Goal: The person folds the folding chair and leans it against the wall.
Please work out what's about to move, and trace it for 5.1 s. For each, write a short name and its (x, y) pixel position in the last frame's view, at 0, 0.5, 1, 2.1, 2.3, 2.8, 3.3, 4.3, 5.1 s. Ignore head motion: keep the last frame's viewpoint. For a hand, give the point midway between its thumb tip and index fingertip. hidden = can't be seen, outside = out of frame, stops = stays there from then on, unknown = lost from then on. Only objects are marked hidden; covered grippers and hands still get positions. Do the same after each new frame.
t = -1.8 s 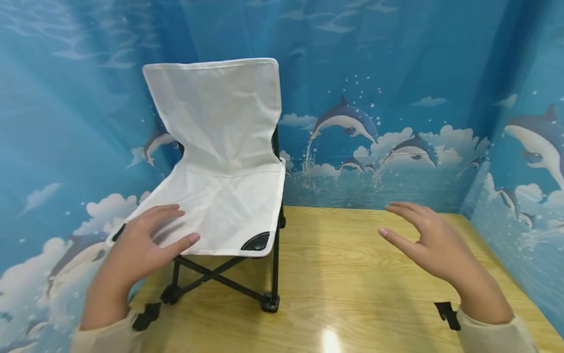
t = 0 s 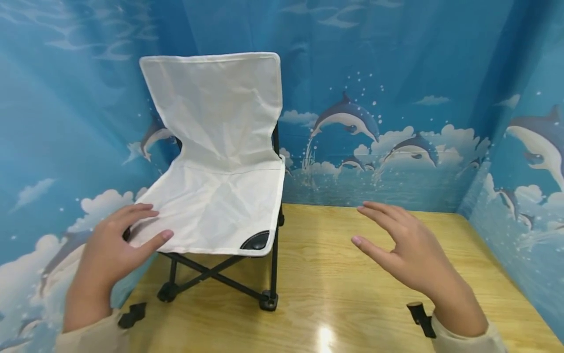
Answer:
left hand: (163, 224) (155, 226) (149, 223) stops
right hand: (355, 224) (346, 224) (335, 224) (306, 229) (301, 230) (287, 231) (273, 233) (255, 244) (234, 245)

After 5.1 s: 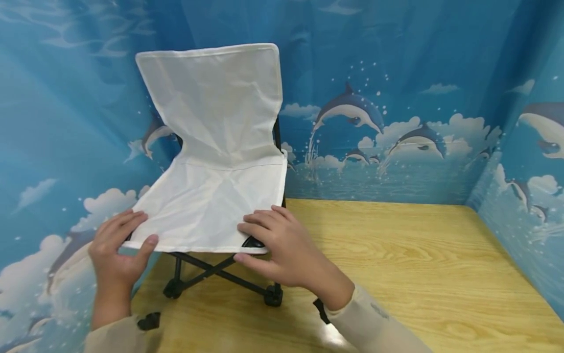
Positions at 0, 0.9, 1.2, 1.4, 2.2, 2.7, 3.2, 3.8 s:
white folding chair: (225, 174) (226, 173) (226, 173) (226, 175) (231, 176) (234, 177) (238, 177) (245, 178)
left hand: (149, 225) (149, 224) (148, 224) (149, 225) (153, 230) (157, 232) (162, 233) (169, 234)
right hand: (235, 243) (228, 244) (229, 245) (230, 246) (240, 249) (245, 250) unknown

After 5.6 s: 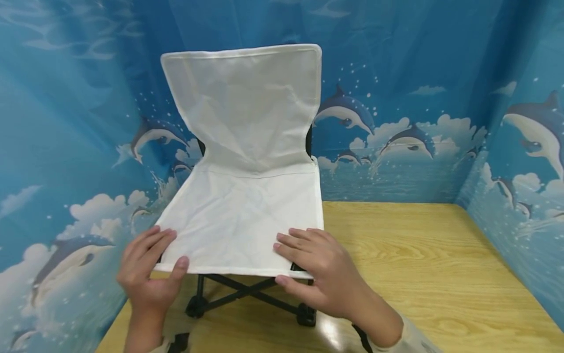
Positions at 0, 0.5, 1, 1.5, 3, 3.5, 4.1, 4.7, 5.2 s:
white folding chair: (254, 181) (259, 182) (266, 183) (271, 183) (281, 182) (288, 183) (297, 183) (307, 184) (312, 184)
left hand: (178, 242) (185, 243) (193, 246) (198, 247) (209, 248) (216, 249) (226, 249) (236, 251) (243, 251)
right hand: (273, 262) (280, 263) (288, 265) (294, 266) (308, 268) (316, 269) (330, 272) (342, 274) (350, 274)

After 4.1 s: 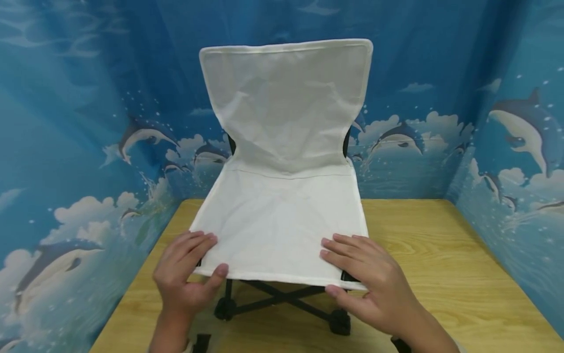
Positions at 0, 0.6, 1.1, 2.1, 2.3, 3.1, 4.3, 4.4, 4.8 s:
white folding chair: (289, 182) (298, 183) (304, 182) (317, 181) stops
left hand: (218, 250) (229, 251) (235, 252) (253, 252) (257, 253) (271, 263) (276, 261) stops
right hand: (323, 270) (335, 272) (343, 272) (365, 271) (370, 270) (372, 272) (359, 270) stops

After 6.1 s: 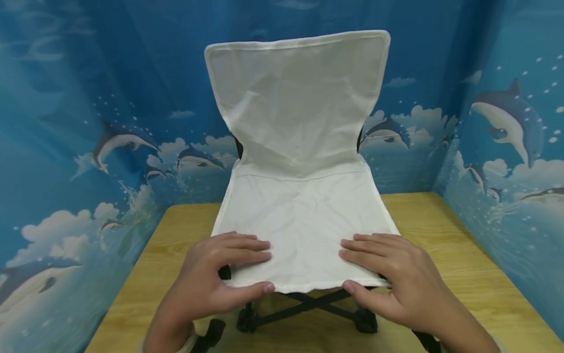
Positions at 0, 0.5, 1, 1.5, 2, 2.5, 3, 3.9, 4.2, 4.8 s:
left hand: (271, 269) (275, 269) (277, 272) (280, 272) (283, 270) (291, 270) (296, 266) (297, 263) (299, 261) (303, 260)

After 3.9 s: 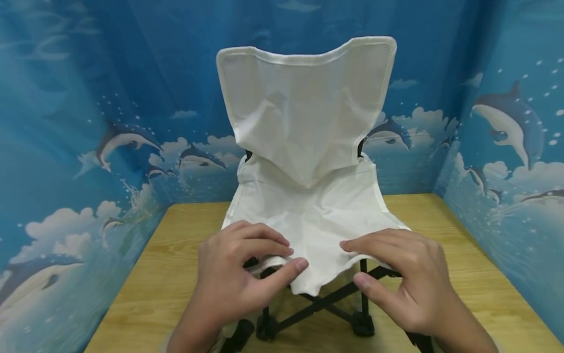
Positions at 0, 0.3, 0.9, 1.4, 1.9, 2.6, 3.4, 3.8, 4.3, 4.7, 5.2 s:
white folding chair: (307, 191) (307, 191) (309, 192) (308, 194) (308, 196) (308, 200) (311, 204) stops
left hand: (299, 261) (300, 260) (305, 259) (311, 259) (315, 261) (321, 264) (318, 266) (320, 266) (301, 266) (295, 264) (287, 265)
right hand: (345, 259) (345, 259) (343, 258) (341, 258) (340, 257) (335, 260) (334, 253) (344, 253) (365, 253) (365, 257) (365, 259)

